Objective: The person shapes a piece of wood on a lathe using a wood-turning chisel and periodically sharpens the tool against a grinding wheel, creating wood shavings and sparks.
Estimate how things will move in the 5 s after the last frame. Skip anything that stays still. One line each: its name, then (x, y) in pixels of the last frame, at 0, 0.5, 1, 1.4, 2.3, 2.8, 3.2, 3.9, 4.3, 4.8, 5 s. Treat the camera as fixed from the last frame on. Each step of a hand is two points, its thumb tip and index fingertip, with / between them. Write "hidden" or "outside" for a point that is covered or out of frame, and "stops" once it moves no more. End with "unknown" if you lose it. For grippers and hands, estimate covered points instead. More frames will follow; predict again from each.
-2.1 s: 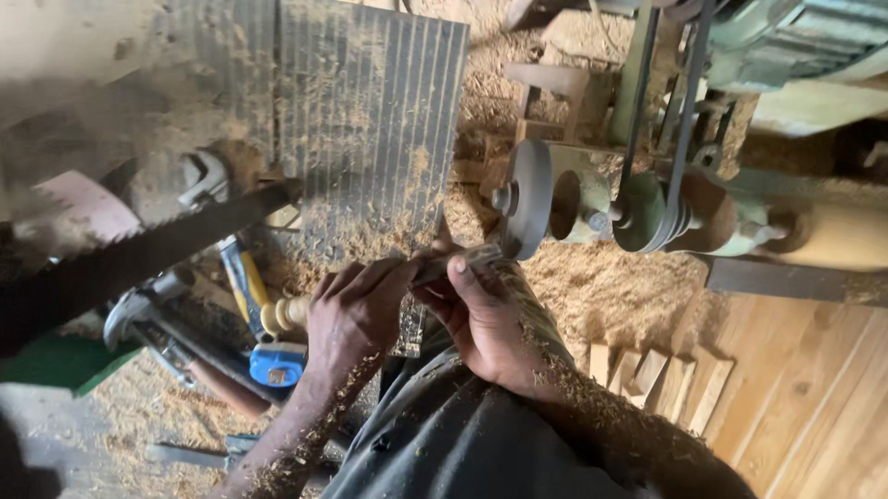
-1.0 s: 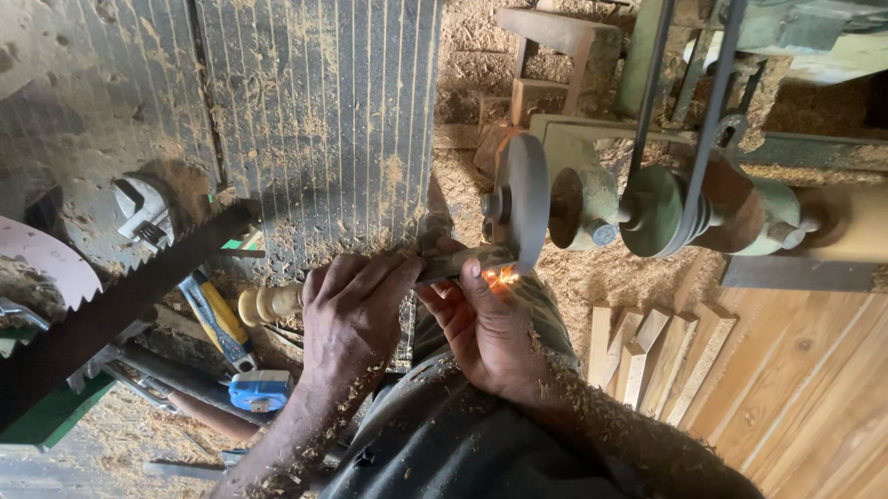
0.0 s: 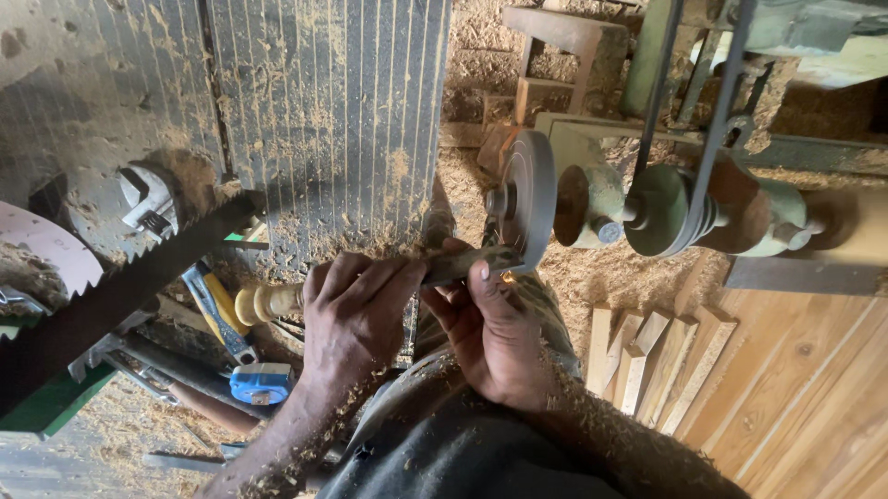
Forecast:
flat wood-turning chisel with wooden handle: (437, 270) (435, 267) (435, 267) (435, 268) (430, 272) (431, 270) (429, 269) (424, 260) (425, 245) stops
left hand: (394, 289)/(416, 262) (388, 288)/(414, 261) (387, 290)/(414, 260) (389, 294)/(414, 259) (395, 288)/(412, 263) (389, 298)/(411, 261) (394, 285)/(413, 260) (399, 285)/(408, 253) (396, 266)/(411, 238) stops
right hand: (486, 270)/(463, 251) (487, 270)/(462, 265) (486, 272)/(462, 268) (487, 274)/(463, 272) (480, 275)/(466, 286) (485, 273)/(467, 280) (480, 272)/(465, 279) (480, 260)/(462, 264) (480, 241)/(462, 248) (479, 234)/(463, 247) (475, 239)/(456, 238)

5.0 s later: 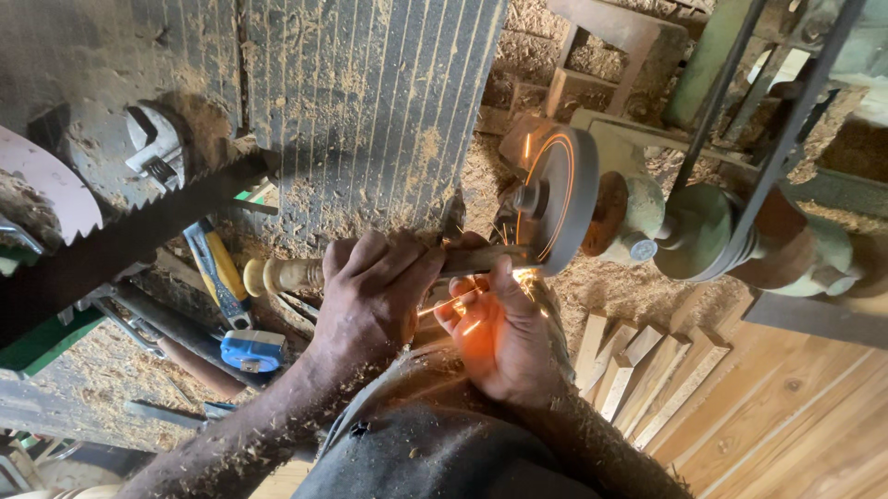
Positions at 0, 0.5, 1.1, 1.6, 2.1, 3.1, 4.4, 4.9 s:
flat wood-turning chisel with wooden handle: (452, 261) (462, 328) outside outside outside (344, 403) (364, 325) (363, 327)
left hand: (422, 276)/(439, 252) (421, 357)/(448, 322) outside outside outside (283, 431)/(311, 404) (317, 345)/(341, 314) (319, 359)/(340, 318)
right hand: (511, 270)/(489, 263) (533, 351)/(494, 314) outside outside outside (388, 420)/(362, 384) (417, 347)/(389, 307) (420, 346)/(393, 301)

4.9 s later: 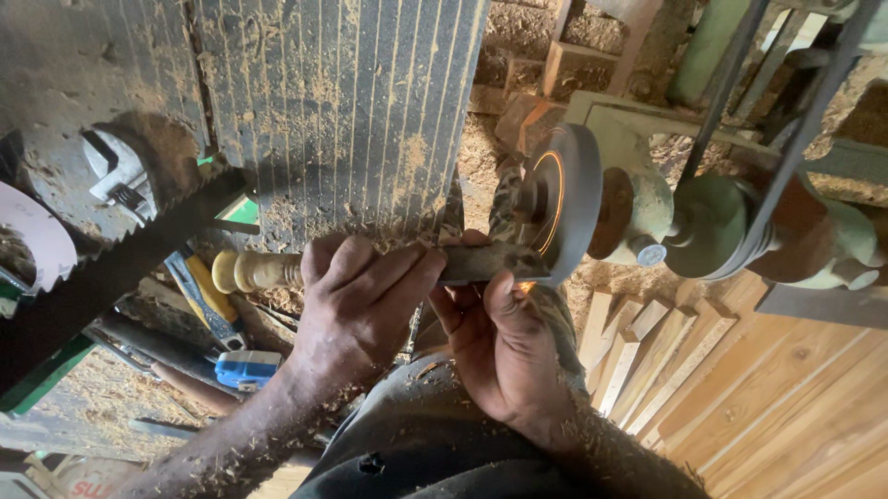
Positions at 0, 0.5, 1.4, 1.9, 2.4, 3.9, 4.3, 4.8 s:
flat wood-turning chisel with wooden handle: (454, 265) (453, 262) (451, 264) (450, 257) (452, 260) (461, 277) (488, 415) outside
left hand: (412, 295)/(436, 256) (410, 287)/(434, 255) (435, 304)/(432, 255) (420, 291)/(430, 247) (426, 289)/(436, 249) (436, 313)/(445, 268) (422, 429)/(466, 397) unknown
right hand: (512, 280)/(477, 242) (506, 278)/(477, 243) (511, 279)/(474, 236) (507, 272)/(472, 236) (511, 274)/(471, 237) (524, 301)/(486, 259) (583, 492)/(530, 357) outside

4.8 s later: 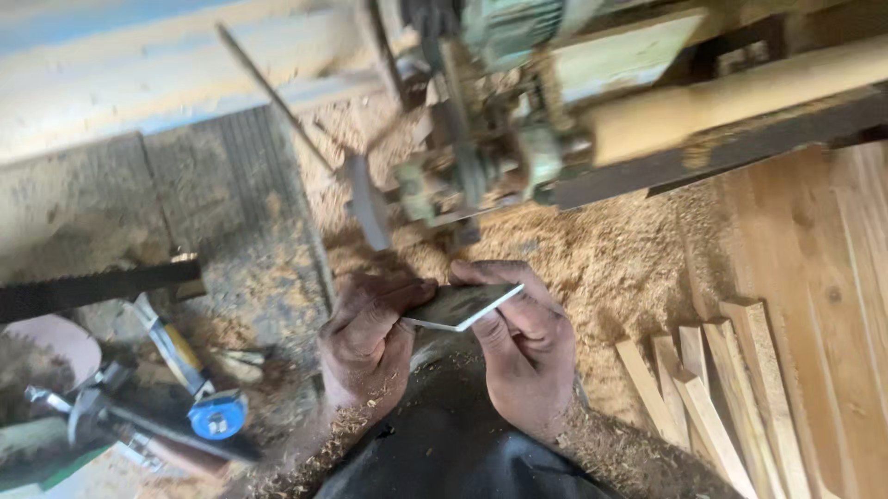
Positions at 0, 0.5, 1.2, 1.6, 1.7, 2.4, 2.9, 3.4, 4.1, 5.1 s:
flat wood-turning chisel with wooden handle: (451, 308) (709, 380) (725, 243) (661, 249) (677, 240) (673, 217) (670, 218) (670, 221) (670, 224) (688, 223)
left hand: (411, 308)/(424, 286) (654, 373)/(676, 364) (732, 251)/(715, 239) (627, 239)/(649, 238) (651, 224)/(643, 226) (659, 185)/(669, 193) (660, 204)/(661, 199) (653, 201)/(657, 199) (647, 200)/(668, 212) (663, 203)/(683, 208)
right hand: (472, 311)/(465, 292) (778, 380)/(839, 366) (736, 294)/(743, 264) (688, 283)/(667, 259) (699, 273)/(673, 249) (692, 246)/(679, 223) (694, 249)/(678, 225) (685, 256)/(668, 238) (695, 253)/(684, 227) (717, 243)/(697, 227)

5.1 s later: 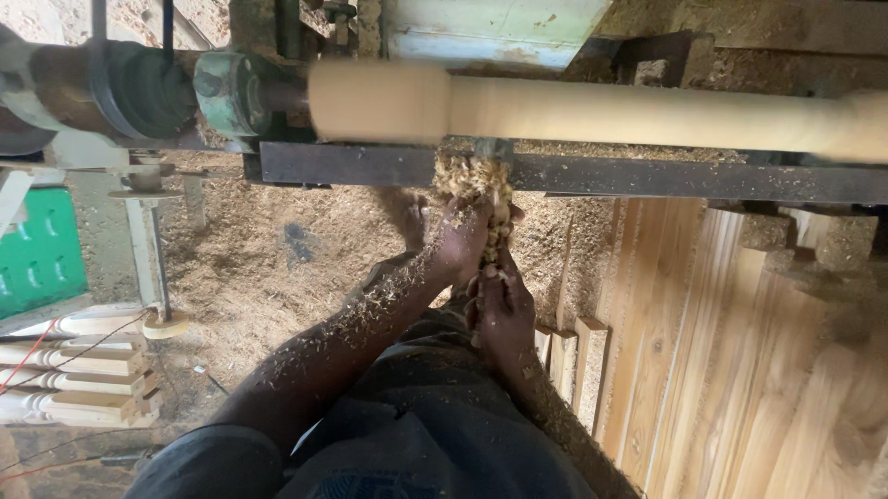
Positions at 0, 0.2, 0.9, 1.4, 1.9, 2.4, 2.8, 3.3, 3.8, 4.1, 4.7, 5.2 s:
flat wood-turning chisel with wooden handle: (494, 236) (497, 235) (507, 233) (520, 233) (540, 230) (552, 229) (564, 229) (580, 231) (597, 231) (603, 234) (622, 231) (643, 229)
left hand: (487, 201)/(515, 212) (495, 196)/(512, 206) (502, 192)/(517, 201) (506, 204)/(527, 191) (540, 184)/(549, 202) (552, 188)/(562, 206) (564, 187)/(570, 205) (581, 188)/(588, 204) (598, 191)/(599, 203) (606, 194)/(608, 210) (621, 196)/(625, 206) (629, 191)/(644, 199)
right hand: (489, 273)/(490, 245) (494, 273)/(502, 240) (508, 269)/(518, 234) (523, 267)/(532, 232) (542, 263)/(550, 228) (555, 262)/(561, 230) (567, 261)/(572, 227) (586, 261)/(590, 228) (603, 261)/(605, 229) (609, 265)/(610, 234) (630, 264)/(629, 233) (651, 260)/(649, 229)

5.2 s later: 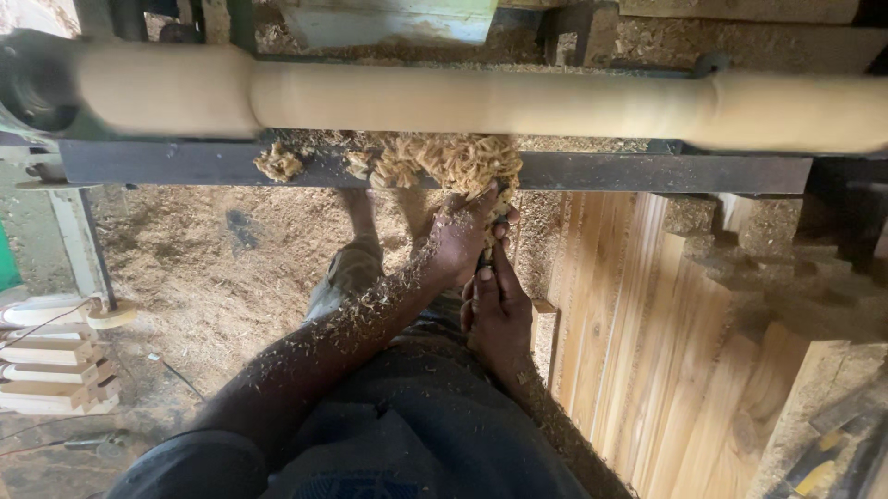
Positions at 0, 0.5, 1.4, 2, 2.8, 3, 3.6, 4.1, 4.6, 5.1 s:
flat wood-turning chisel with wooden handle: (491, 233) (506, 233) (550, 229) (579, 222) (606, 222) (608, 244) (643, 230) (669, 216) stops
left hand: (480, 190)/(504, 197) (511, 196)/(517, 213) (549, 188)/(553, 198) (581, 179)/(578, 193) (597, 187)/(603, 198) (576, 271)/(585, 253) (658, 198)/(656, 202) (680, 182)/(677, 203) (684, 179)/(682, 198) (636, 196)/(667, 195)
right hand: (485, 271)/(493, 234) (504, 269)/(513, 233) (548, 268)/(555, 231) (580, 258)/(587, 223) (610, 262)/(619, 227) (627, 284)/(642, 256) (625, 273)/(632, 243) (666, 256)/(674, 229) (663, 256)/(668, 231) (669, 254)/(679, 228)

